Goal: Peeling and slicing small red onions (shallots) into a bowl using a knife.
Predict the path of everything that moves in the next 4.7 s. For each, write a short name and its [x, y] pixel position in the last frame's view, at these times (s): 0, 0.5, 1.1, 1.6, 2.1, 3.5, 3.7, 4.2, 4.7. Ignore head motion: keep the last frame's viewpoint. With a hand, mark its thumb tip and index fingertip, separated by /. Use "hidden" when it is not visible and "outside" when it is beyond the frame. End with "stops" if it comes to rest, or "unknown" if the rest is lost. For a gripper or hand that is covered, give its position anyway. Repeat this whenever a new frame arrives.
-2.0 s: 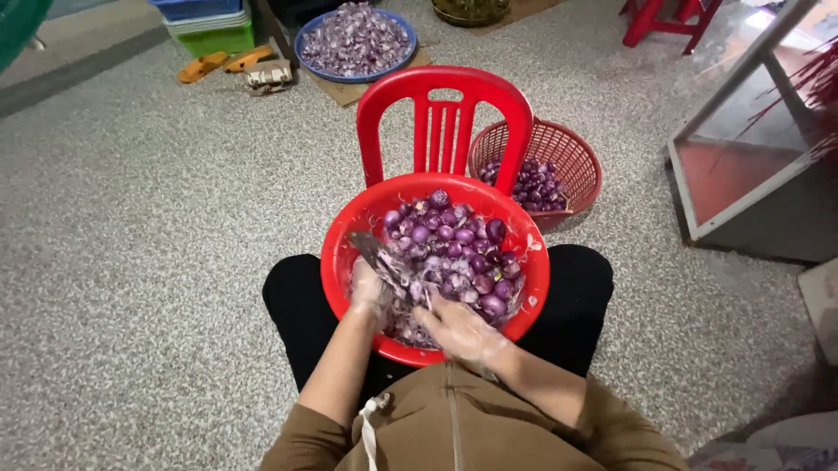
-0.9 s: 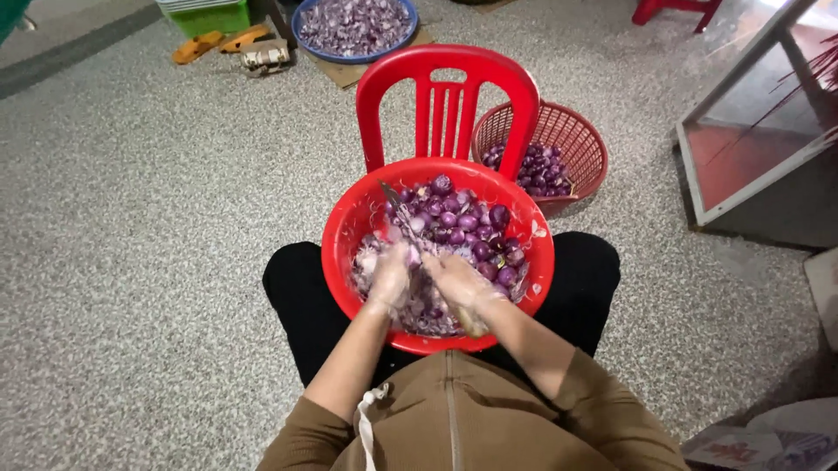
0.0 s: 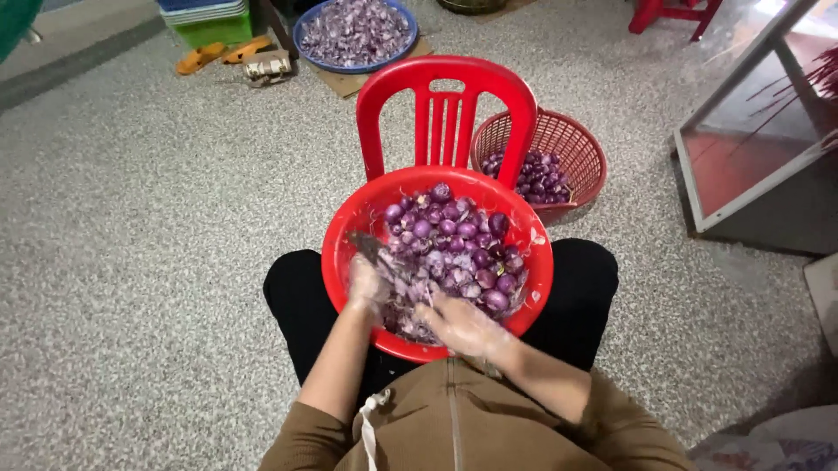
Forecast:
knife with wooden handle: [409, 284] [426, 265] [416, 271] [410, 298] [415, 273] [415, 268] [410, 280] [420, 272] [410, 284]
left hand: [390, 252]/[400, 261] [398, 252]/[411, 266] [376, 250]/[396, 263] [387, 260]/[398, 271] [396, 267]/[402, 271] [386, 244]/[409, 256] [404, 267]/[392, 263] [394, 261]/[406, 263] [368, 245]/[395, 258]
right hand: [416, 300]/[426, 314] [421, 283]/[432, 309] [416, 294]/[438, 275] [418, 316]/[437, 290] [415, 296]/[429, 299] [418, 292]/[428, 300] [414, 305]/[426, 286] [420, 293]/[431, 306] [418, 301]/[430, 314]

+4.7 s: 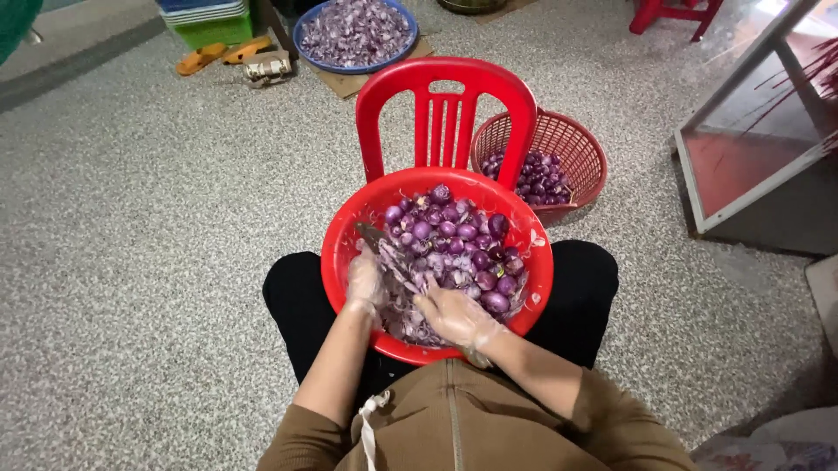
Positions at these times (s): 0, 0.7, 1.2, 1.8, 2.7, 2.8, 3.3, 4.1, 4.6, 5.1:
knife with wooden handle: [409, 280] [408, 281] [406, 264] [410, 274] [404, 299] [405, 300] [404, 287] [405, 278] [400, 274] [407, 273]
left hand: [366, 240]/[393, 254] [373, 251]/[394, 262] [377, 245]/[392, 261] [389, 241]/[401, 252] [365, 237]/[383, 244] [364, 236]/[382, 243] [372, 243]/[388, 249] [385, 251]/[393, 256] [358, 243]/[381, 254] [378, 244]/[393, 251]
right hand: [417, 297]/[429, 309] [416, 299]/[428, 310] [412, 287]/[422, 293] [410, 308]/[419, 302] [420, 321]/[434, 331] [420, 320]/[436, 329] [412, 306]/[425, 324] [412, 299]/[425, 316] [407, 290]/[420, 309] [416, 297]/[427, 312]

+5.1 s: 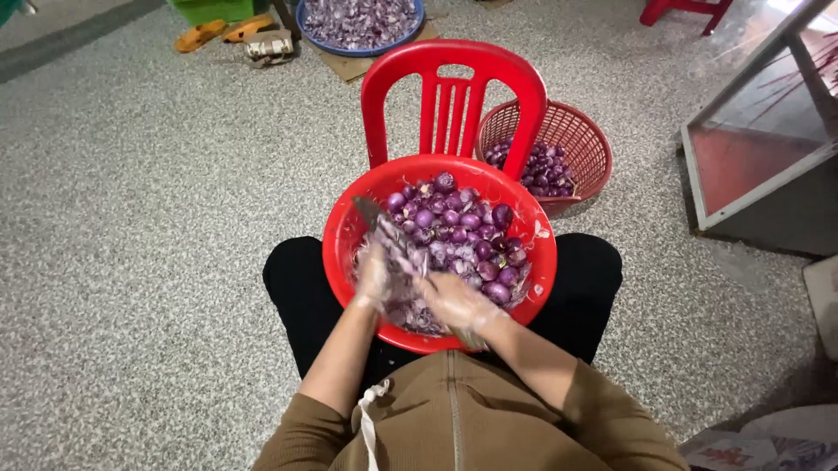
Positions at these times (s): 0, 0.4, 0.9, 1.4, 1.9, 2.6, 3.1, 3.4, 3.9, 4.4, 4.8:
knife with wooden handle: [411, 262] [407, 274] [407, 275] [417, 253] [410, 279] [405, 269] [396, 278] [405, 260] [401, 260] [399, 268] [409, 256]
left hand: [382, 232]/[396, 240] [378, 239]/[395, 250] [375, 241]/[388, 245] [389, 252]/[397, 260] [378, 232]/[391, 235] [373, 241]/[397, 257] [374, 227]/[387, 238] [384, 233]/[399, 248] [374, 211]/[394, 227] [375, 218]/[395, 225] [385, 234]/[399, 240]
right hand: [419, 286]/[429, 302] [418, 299]/[427, 312] [412, 299]/[427, 314] [414, 277]/[423, 298] [423, 307]/[434, 317] [413, 301]/[426, 315] [404, 304]/[417, 320] [409, 285]/[422, 302] [404, 283]/[418, 301] [412, 294]/[423, 309] [407, 273]/[419, 293]

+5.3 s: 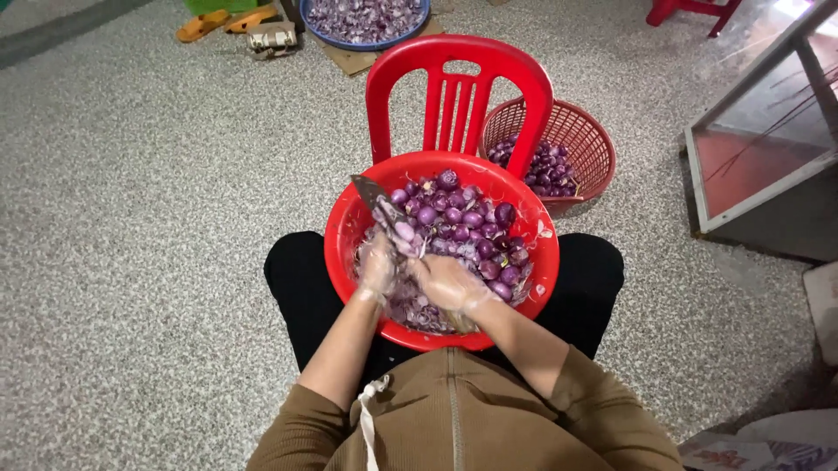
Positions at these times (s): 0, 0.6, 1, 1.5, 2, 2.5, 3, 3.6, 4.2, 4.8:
knife with wooden handle: [407, 245] [409, 256] [410, 240] [410, 242] [407, 241] [409, 273] [412, 259] [415, 259] [412, 249] [407, 266]
left hand: [386, 228]/[401, 232] [383, 226]/[402, 229] [386, 216]/[389, 242] [390, 221]/[404, 227] [388, 228]/[402, 223] [379, 216]/[389, 219] [388, 215]/[395, 224] [382, 220]/[394, 229] [406, 249]/[387, 214] [386, 235]/[397, 236]
right hand: [411, 266]/[422, 284] [415, 279]/[425, 295] [416, 259]/[428, 274] [416, 264]/[429, 276] [415, 266]/[425, 282] [421, 303]/[437, 311] [419, 285]/[436, 293] [424, 282]/[438, 290] [422, 273]/[435, 287] [419, 289]/[430, 305]

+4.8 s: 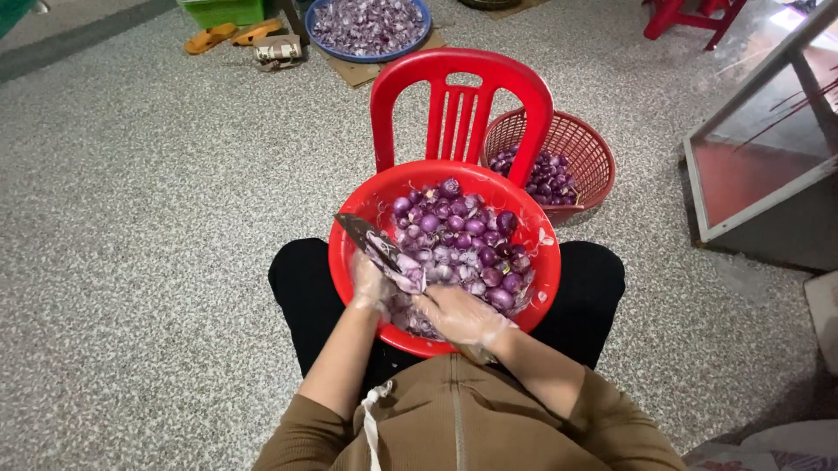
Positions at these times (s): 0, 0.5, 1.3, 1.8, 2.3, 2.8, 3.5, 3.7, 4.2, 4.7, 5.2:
knife with wooden handle: [405, 276] [410, 267] [426, 271] [431, 279] [426, 288] [429, 283] [426, 260] [424, 259] [428, 268] [425, 269] [418, 274]
left hand: [384, 245]/[395, 246] [394, 253]/[389, 243] [387, 234]/[391, 242] [386, 246]/[386, 238] [388, 244]/[389, 235] [390, 246]/[389, 232] [394, 252]/[395, 240] [395, 253]/[391, 245] [401, 258]/[400, 252] [412, 276]/[407, 261] [397, 245]/[393, 240]
right hand: [417, 298]/[428, 314] [420, 294]/[434, 308] [435, 290]/[447, 311] [443, 305]/[457, 317] [444, 319]/[459, 323] [442, 312]/[458, 315] [438, 291]/[453, 297] [435, 288]/[451, 295] [437, 289]/[448, 310] [432, 297]/[448, 306] [432, 303]/[444, 311]

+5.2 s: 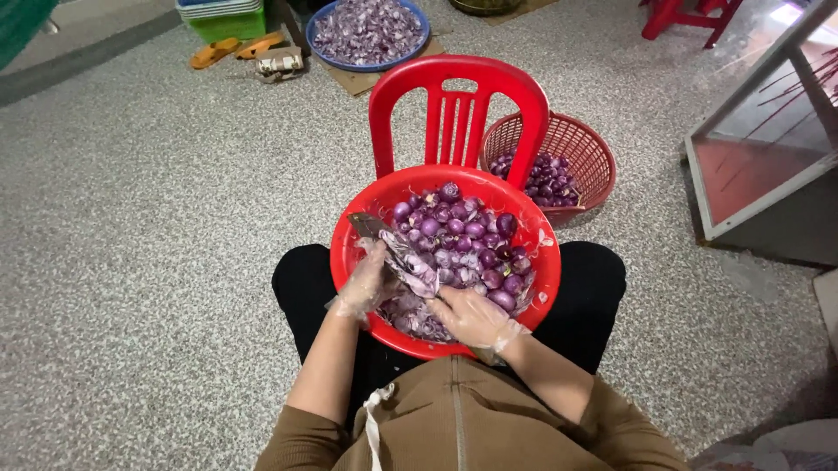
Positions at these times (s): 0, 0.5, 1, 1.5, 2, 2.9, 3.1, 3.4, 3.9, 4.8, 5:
knife with wooden handle: [418, 277] [417, 279] [434, 283] [438, 290] [434, 288] [432, 270] [429, 242] [435, 238] [434, 244] [465, 255] [465, 261]
pile of sliced shallots: [410, 315] [410, 315] [410, 315] [410, 315] [410, 315] [410, 315] [410, 315] [410, 315] [410, 315] [420, 300] [409, 296]
left hand: [396, 249]/[393, 244] [404, 245]/[415, 244] [393, 298]/[391, 292] [382, 277]/[384, 269] [387, 260]/[383, 243] [384, 262]/[380, 252] [407, 276]/[402, 262] [414, 278]/[406, 269] [404, 281]/[399, 265] [408, 294]/[413, 287] [407, 281]/[391, 252]
right hand: [431, 306]/[444, 314] [423, 318]/[442, 313] [435, 304]/[450, 311] [443, 305]/[452, 323] [443, 311]/[454, 329] [424, 314]/[430, 308] [409, 290]/[415, 276] [423, 275]/[424, 262] [427, 283]/[425, 271] [458, 273]/[461, 279] [457, 278]/[463, 285]

